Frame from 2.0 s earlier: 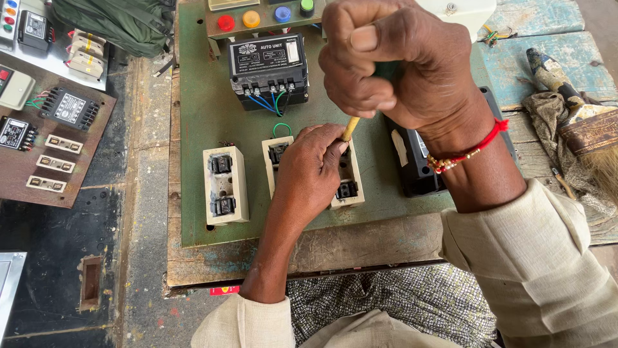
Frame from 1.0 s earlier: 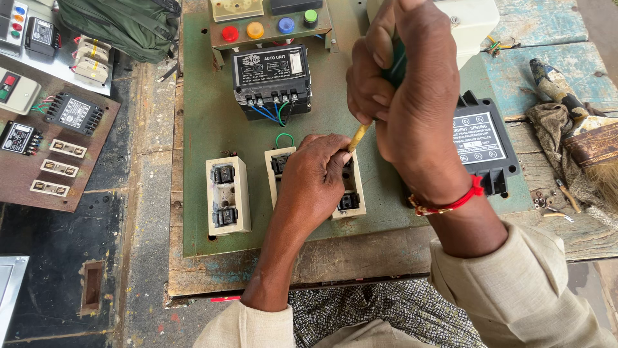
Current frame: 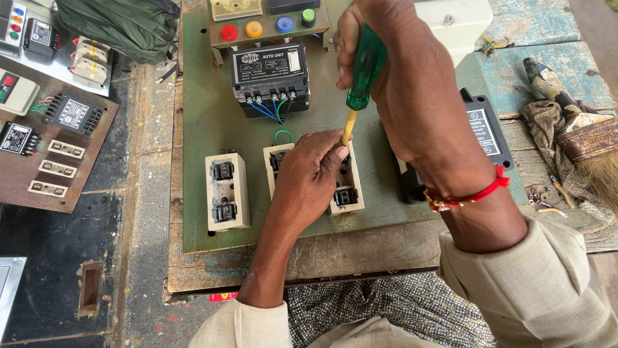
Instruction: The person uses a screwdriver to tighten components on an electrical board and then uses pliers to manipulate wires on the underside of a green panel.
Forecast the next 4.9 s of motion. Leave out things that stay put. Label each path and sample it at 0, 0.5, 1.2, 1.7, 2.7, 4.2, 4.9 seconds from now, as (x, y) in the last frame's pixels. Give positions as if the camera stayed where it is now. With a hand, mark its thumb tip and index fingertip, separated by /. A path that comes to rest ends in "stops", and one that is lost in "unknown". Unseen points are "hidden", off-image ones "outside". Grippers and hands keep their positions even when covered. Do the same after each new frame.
green-handled screwdriver with yellow shaft: (359, 92) (351, 100) (361, 102) (357, 97) (359, 97) (358, 95) (379, 77)
left hand: (346, 150)/(346, 137) (343, 143)/(349, 128) (359, 141)/(352, 138) (354, 141)/(353, 131) (356, 140)/(354, 133) (357, 139)/(355, 131) (351, 139)/(353, 125)
right hand: (390, 7)/(354, 67) (374, 23)/(338, 87) outside/(356, 66) outside/(351, 66) (378, 1)/(354, 68) (400, 13)/(360, 74) outside/(372, 75)

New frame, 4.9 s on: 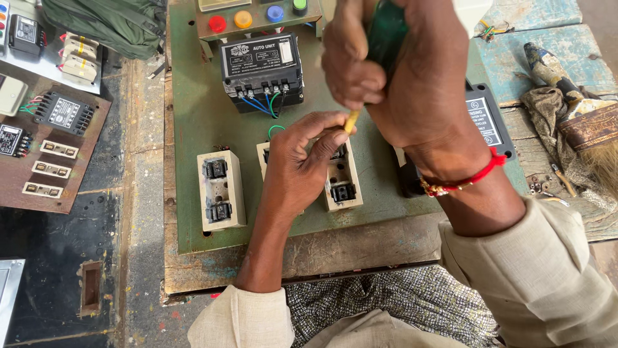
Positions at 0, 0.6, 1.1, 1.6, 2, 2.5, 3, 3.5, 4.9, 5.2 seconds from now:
green-handled screwdriver with yellow shaft: (379, 66) (380, 65) (381, 63) (365, 51) (367, 55) (363, 51) (357, 57) (364, 76) (380, 65) (412, 57)
left hand: (350, 132)/(352, 117) (342, 128)/(343, 113) (348, 135)/(349, 124) (355, 128)/(341, 124) (352, 129)/(347, 120) (354, 125)/(349, 119) (349, 128)/(347, 121) (354, 125)/(351, 118) (347, 119)/(346, 107) (317, 116)/(325, 102)
right hand: outside/(372, 64) outside/(379, 64) outside/(383, 76) outside/(362, 48) outside/(365, 59) outside/(354, 50) outside/(348, 55) outside/(361, 52) outside/(393, 50) outside/(462, 34)

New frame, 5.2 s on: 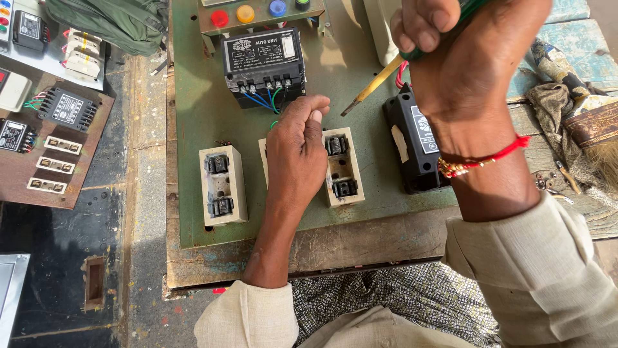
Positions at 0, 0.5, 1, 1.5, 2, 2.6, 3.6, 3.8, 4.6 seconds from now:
green-handled screwdriver with yellow shaft: (410, 52) (387, 48) (380, 41) (374, 54) (412, 86) (417, 105) (423, 98) (424, 122) (412, 165)
left hand: (316, 113)/(324, 99) (321, 123)/(326, 116) (325, 124)/(329, 118) (326, 124)/(331, 117) (324, 126)/(329, 114) (321, 129)/(329, 117) (323, 132)/(332, 112) (324, 131)/(333, 111) (320, 132)/(333, 119)
right hand: outside/(460, 28) outside/(418, 9) outside/(410, 4) outside/(400, 15) (501, 10)/(463, 44) (511, 45)/(480, 71) (501, 34)/(483, 52) (507, 83)/(491, 102) (493, 154)/(466, 177)

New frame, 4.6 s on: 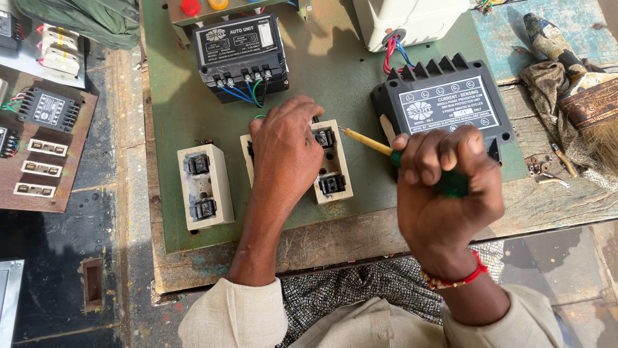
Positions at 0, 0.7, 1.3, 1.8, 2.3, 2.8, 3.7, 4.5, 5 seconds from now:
green-handled screwdriver with yellow shaft: (399, 158) (376, 125) (371, 105) (356, 121) (328, 75) (348, 84) (419, 87) (362, 81) (350, 82)
left hand: (305, 126)/(319, 112) (298, 121)/(306, 96) (299, 125)/(316, 102) (295, 132)/(311, 107) (288, 132)/(297, 88) (286, 100)/(294, 87) (310, 99)/(303, 68) (343, 125)/(340, 104) (349, 122)/(338, 101)
right hand: (481, 144)/(455, 168) (443, 103)/(426, 129) (441, 59)/(420, 95) (417, 104)/(398, 118) (341, 9)/(338, 58) outside/(382, 63) outside/(495, 72) outside/(393, 37) outside/(347, 37)

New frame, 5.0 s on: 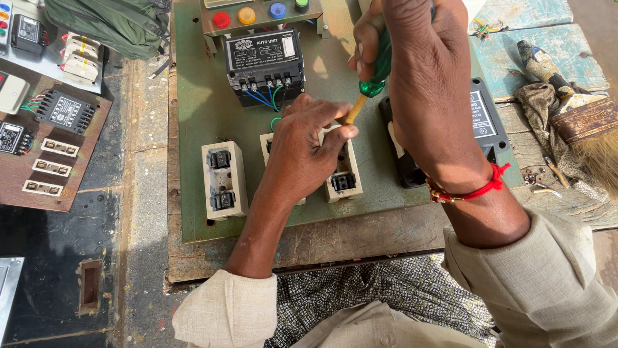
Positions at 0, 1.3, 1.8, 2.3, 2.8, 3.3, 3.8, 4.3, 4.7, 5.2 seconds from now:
green-handled screwdriver with yellow shaft: (373, 84) (359, 67) (360, 78) (363, 85) (365, 73) (359, 87) (361, 83) (360, 70) (356, 69) (363, 73)
left hand: (361, 127)/(352, 108) (358, 126)/(350, 112) (350, 130)/(341, 124) (352, 134)/(349, 123) (351, 132)/(346, 125) (354, 135)/(347, 126) (354, 136)/(344, 125) (351, 137)/(339, 130) (349, 134)/(335, 131) (353, 126)/(347, 117)
right hand: (404, 5)/(369, 48) (335, 78)/outside (348, 72)/outside (357, 67)/(367, 1) (353, 59)/outside (347, 68)/outside (344, 72)/outside (339, 81)/(338, 12) (332, 75)/(334, 20) (338, 13)/(375, 77)

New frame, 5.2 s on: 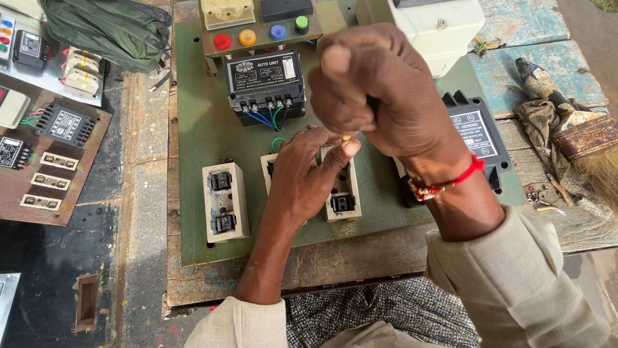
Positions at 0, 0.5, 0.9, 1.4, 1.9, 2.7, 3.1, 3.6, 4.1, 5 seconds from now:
green-handled screwdriver with yellow shaft: (367, 104) (369, 106) (365, 101) (364, 99) (358, 102) (363, 102) (360, 97) (363, 88) (360, 105) (362, 102)
right hand: (343, 50)/(379, 106) (396, 5)/(383, 72) outside/(380, 69) outside/(367, 50) (354, 106)/(367, 39) (346, 87)/(380, 8) (366, 95)/(383, 14) (340, 89)/(361, 8) (377, 102)/(386, 13) (351, 87)/outside

